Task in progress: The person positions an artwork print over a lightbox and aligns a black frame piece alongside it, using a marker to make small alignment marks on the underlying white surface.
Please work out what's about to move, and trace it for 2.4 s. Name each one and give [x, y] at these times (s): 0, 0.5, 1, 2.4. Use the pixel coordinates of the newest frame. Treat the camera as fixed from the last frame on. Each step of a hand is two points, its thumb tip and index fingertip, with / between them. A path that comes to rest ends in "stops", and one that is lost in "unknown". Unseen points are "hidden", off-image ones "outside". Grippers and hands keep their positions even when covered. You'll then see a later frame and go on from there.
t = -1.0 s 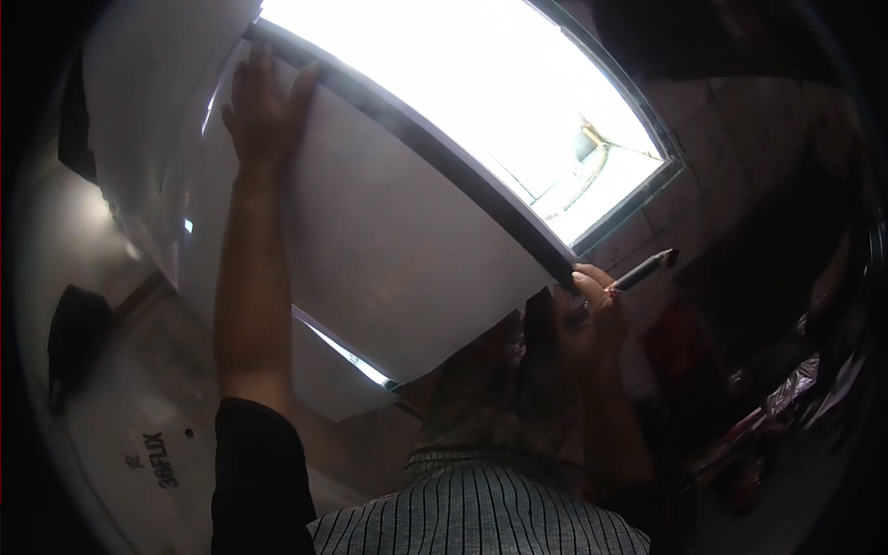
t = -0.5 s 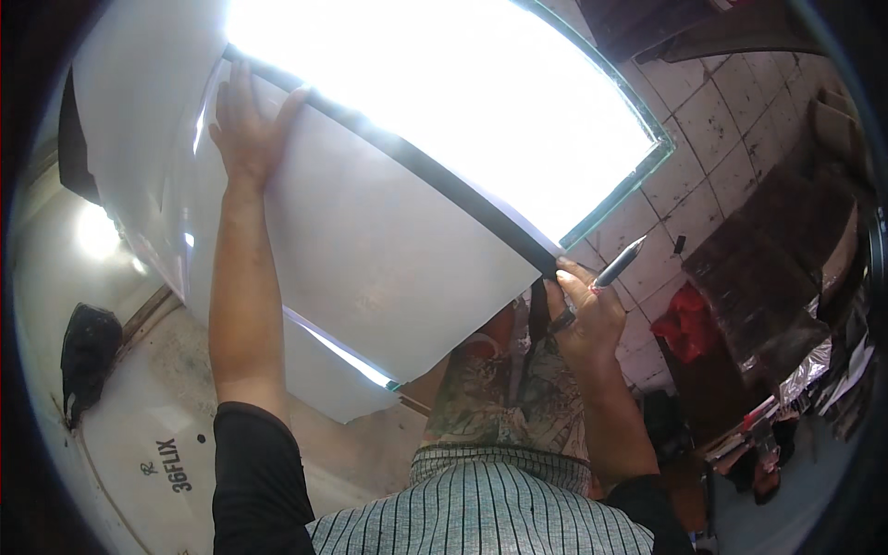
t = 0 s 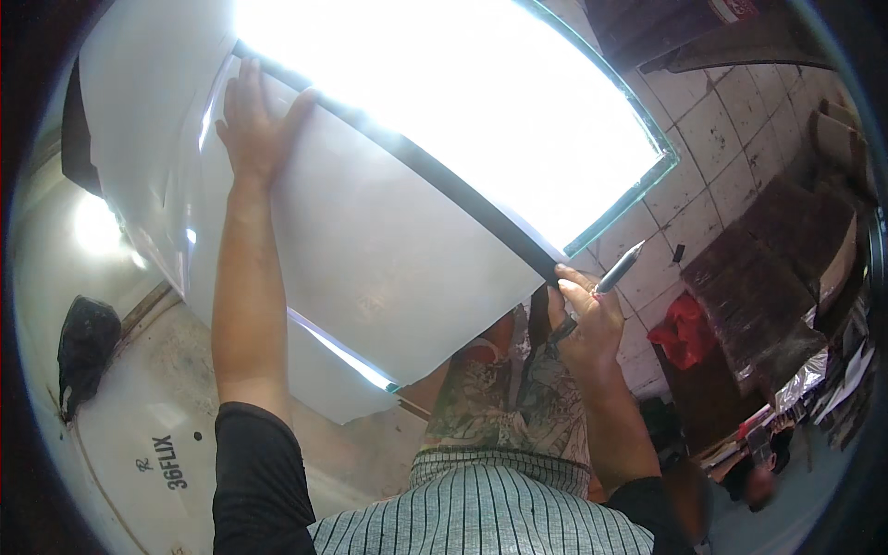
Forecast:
long black frame strip: [415, 158] [415, 159] [395, 155] [398, 130]
left hand: [315, 92]/[253, 56] [314, 92]/[252, 57] [299, 99]/[237, 66] [337, 91]/[264, 57]

